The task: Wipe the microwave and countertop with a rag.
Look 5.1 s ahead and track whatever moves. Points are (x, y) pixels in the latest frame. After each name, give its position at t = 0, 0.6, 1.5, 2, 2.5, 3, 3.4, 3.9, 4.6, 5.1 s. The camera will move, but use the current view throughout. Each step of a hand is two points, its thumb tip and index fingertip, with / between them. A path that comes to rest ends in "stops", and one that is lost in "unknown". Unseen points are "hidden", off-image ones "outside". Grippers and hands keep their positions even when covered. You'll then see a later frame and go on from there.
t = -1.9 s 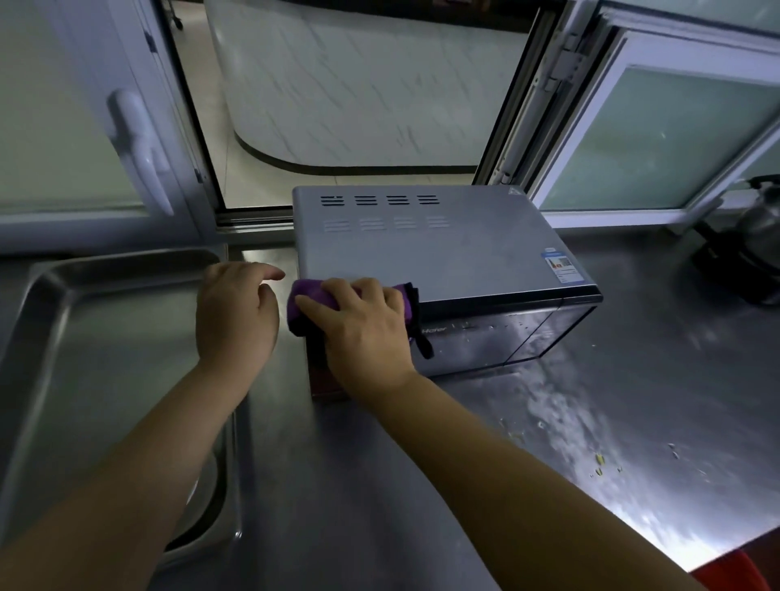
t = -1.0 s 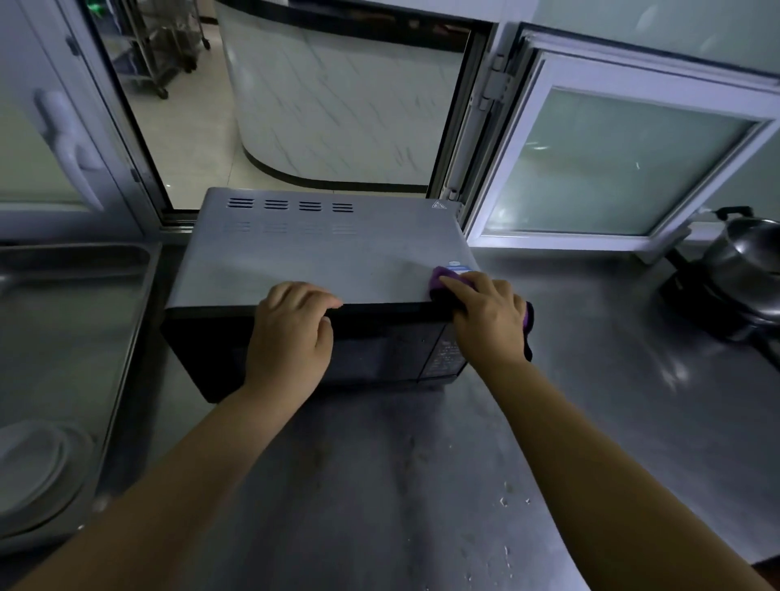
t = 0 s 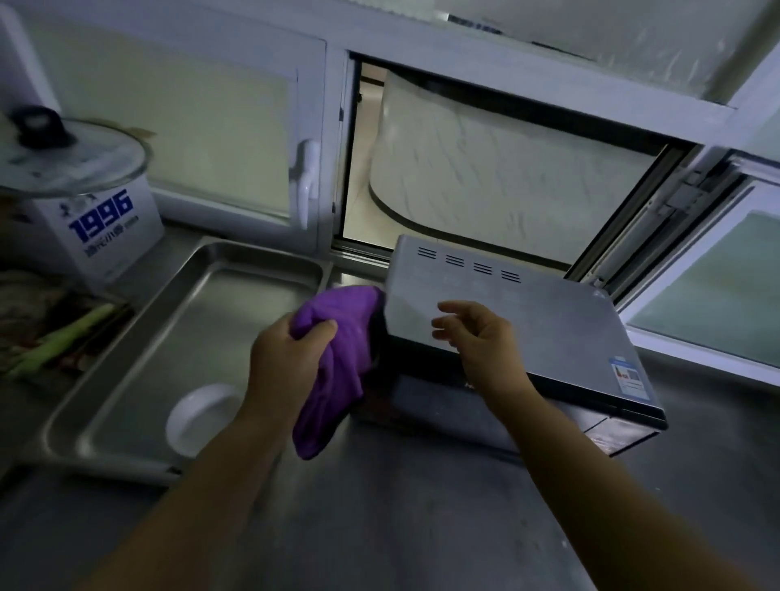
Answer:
purple rag: (338, 359) (359, 342) (387, 255) (372, 279) (345, 320) (369, 270) (359, 285) (338, 343) (352, 320) (330, 362)
left hand: (330, 319)/(334, 329) (360, 340)/(368, 318) (406, 249)/(405, 225) (388, 283)/(390, 255) (364, 305)/(363, 284) (382, 249)/(381, 243) (372, 268)/(371, 261) (353, 334)/(357, 320) (367, 302)/(365, 292) (350, 349)/(346, 331)
right hand: (448, 317)/(439, 304) (403, 303)/(404, 298) (405, 295)/(401, 292) (405, 298)/(404, 294) (391, 268)/(394, 262) (396, 263)/(396, 256) (398, 264)/(397, 258) (394, 266)/(397, 259) stops

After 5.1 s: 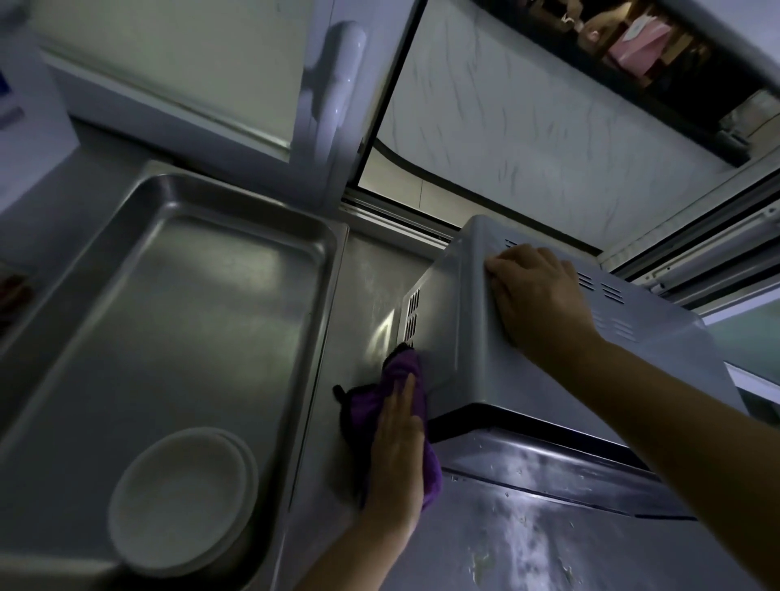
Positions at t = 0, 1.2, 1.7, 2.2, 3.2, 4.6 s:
purple rag: (390, 424) (405, 297) (449, 259) (425, 399) (441, 383) (405, 301)
left hand: (421, 405)/(414, 375) (429, 279)/(415, 266) (469, 247)/(467, 214) (458, 411)/(450, 357) (480, 380)/(471, 329) (425, 280)/(414, 294)
right hand: (488, 283)/(488, 268) (491, 267)/(484, 263) stops

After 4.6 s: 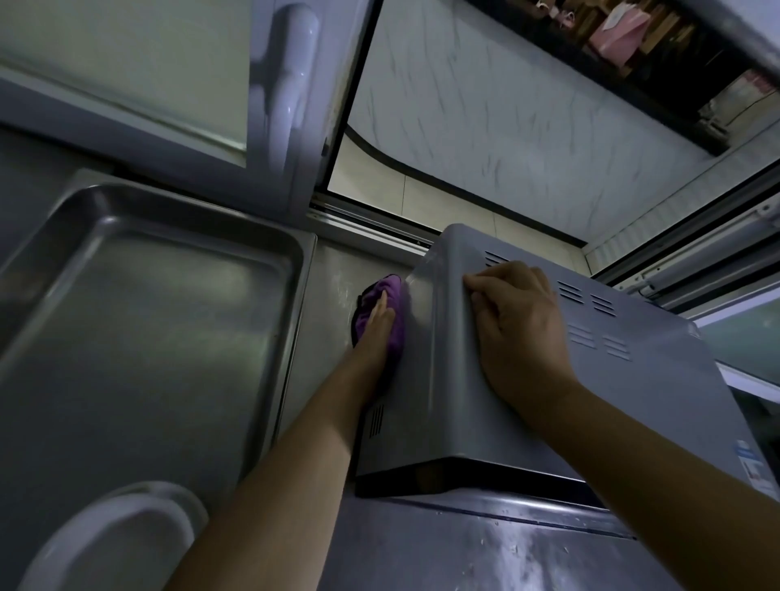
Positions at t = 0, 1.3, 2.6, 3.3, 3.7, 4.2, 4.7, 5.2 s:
purple rag: (379, 319) (470, 469) outside outside outside (600, 564) (515, 574) (731, 574)
left hand: (400, 297)/(391, 309) (492, 467)/(477, 392) outside outside/(627, 577) (618, 517)/(586, 403) (604, 502)/(580, 395) (608, 511)/(588, 396) (624, 539)/(566, 403)
right hand: (475, 289)/(466, 279) (532, 310)/(506, 291) outside outside outside (627, 564)/(685, 567) (544, 549)/(626, 557) (754, 582)/outside

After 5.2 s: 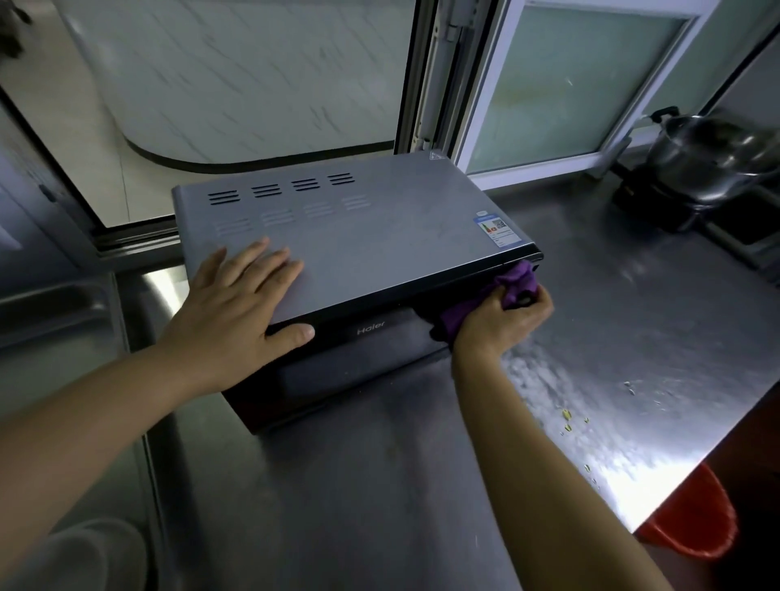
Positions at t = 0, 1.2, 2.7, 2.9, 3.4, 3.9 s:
purple rag: (490, 299) (386, 357) (433, 346) (488, 308) (335, 335) (493, 282)
left hand: (315, 318)/(291, 261) (313, 328)/(294, 260) (315, 326)/(291, 261) (315, 325)/(291, 263) (293, 290)/(280, 247) (322, 332)/(295, 270)
right hand: (499, 293)/(523, 283) (390, 369)/(418, 337) (437, 351)/(453, 336) (484, 317)/(507, 294) (305, 350)/(329, 313) (500, 285)/(524, 254)

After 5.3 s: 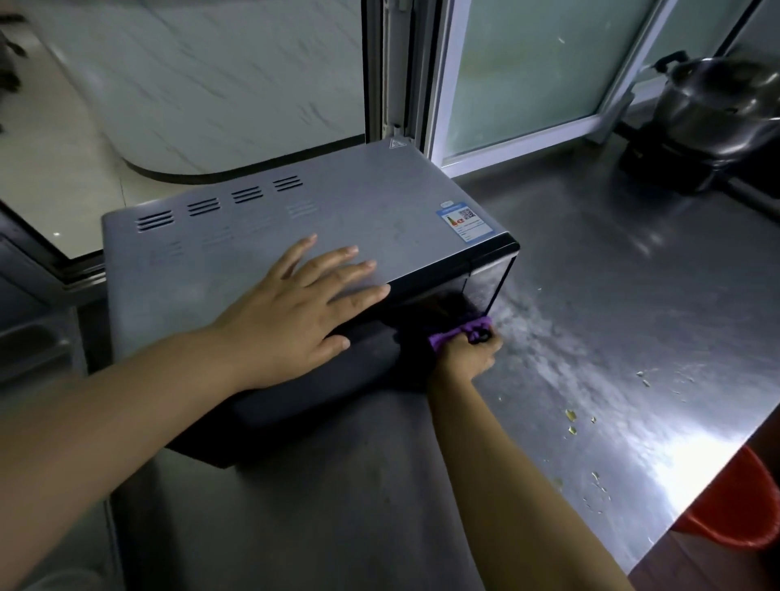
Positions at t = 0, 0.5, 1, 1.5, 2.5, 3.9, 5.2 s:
purple rag: (463, 334) (426, 315) (411, 356) (374, 374) (296, 414) (179, 481) (419, 299)
left hand: (343, 337)/(372, 281) (352, 311)/(365, 276) (348, 313)/(365, 281) (319, 306)/(336, 297) (212, 322)/(244, 294) (207, 321)/(240, 296) (305, 338)/(300, 281)
right hand: (464, 343)/(481, 326) (430, 309)/(470, 285) (414, 361)/(434, 347) (375, 377)/(412, 353) (306, 414)/(342, 394) (219, 442)/(237, 414) (440, 311)/(428, 258)

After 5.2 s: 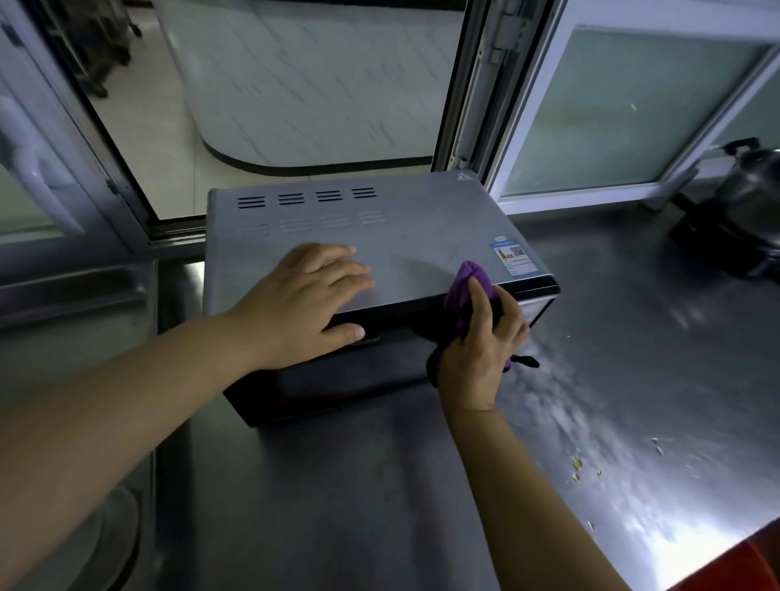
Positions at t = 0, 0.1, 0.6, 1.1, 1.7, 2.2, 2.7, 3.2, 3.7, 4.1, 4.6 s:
purple rag: (467, 314) (483, 309) (541, 325) (290, 476) (368, 450) (403, 458) (429, 443) stops
silver and black microwave: (372, 283) (372, 283) (372, 283) (372, 283) (372, 283) (372, 283) (376, 276) (374, 272) (352, 267) stops
left hand: (363, 327)/(365, 279) (375, 335)/(375, 277) (371, 336)/(369, 280) (294, 357)/(289, 277) (291, 357)/(280, 280) (293, 364)/(278, 287) (294, 356)/(235, 294) (281, 353)/(233, 302) (252, 345)/(203, 297) (270, 350)/(216, 305) (359, 418)/(329, 384)
right hand: (478, 331)/(478, 283) (497, 330)/(495, 280) (555, 335)/(576, 293) (259, 493)/(259, 448) (341, 482)/(329, 426) (413, 416)/(416, 393) (510, 289)/(547, 269) (501, 271)/(537, 258) (475, 275)/(510, 250) (493, 323)/(522, 307) (421, 410)/(433, 413)

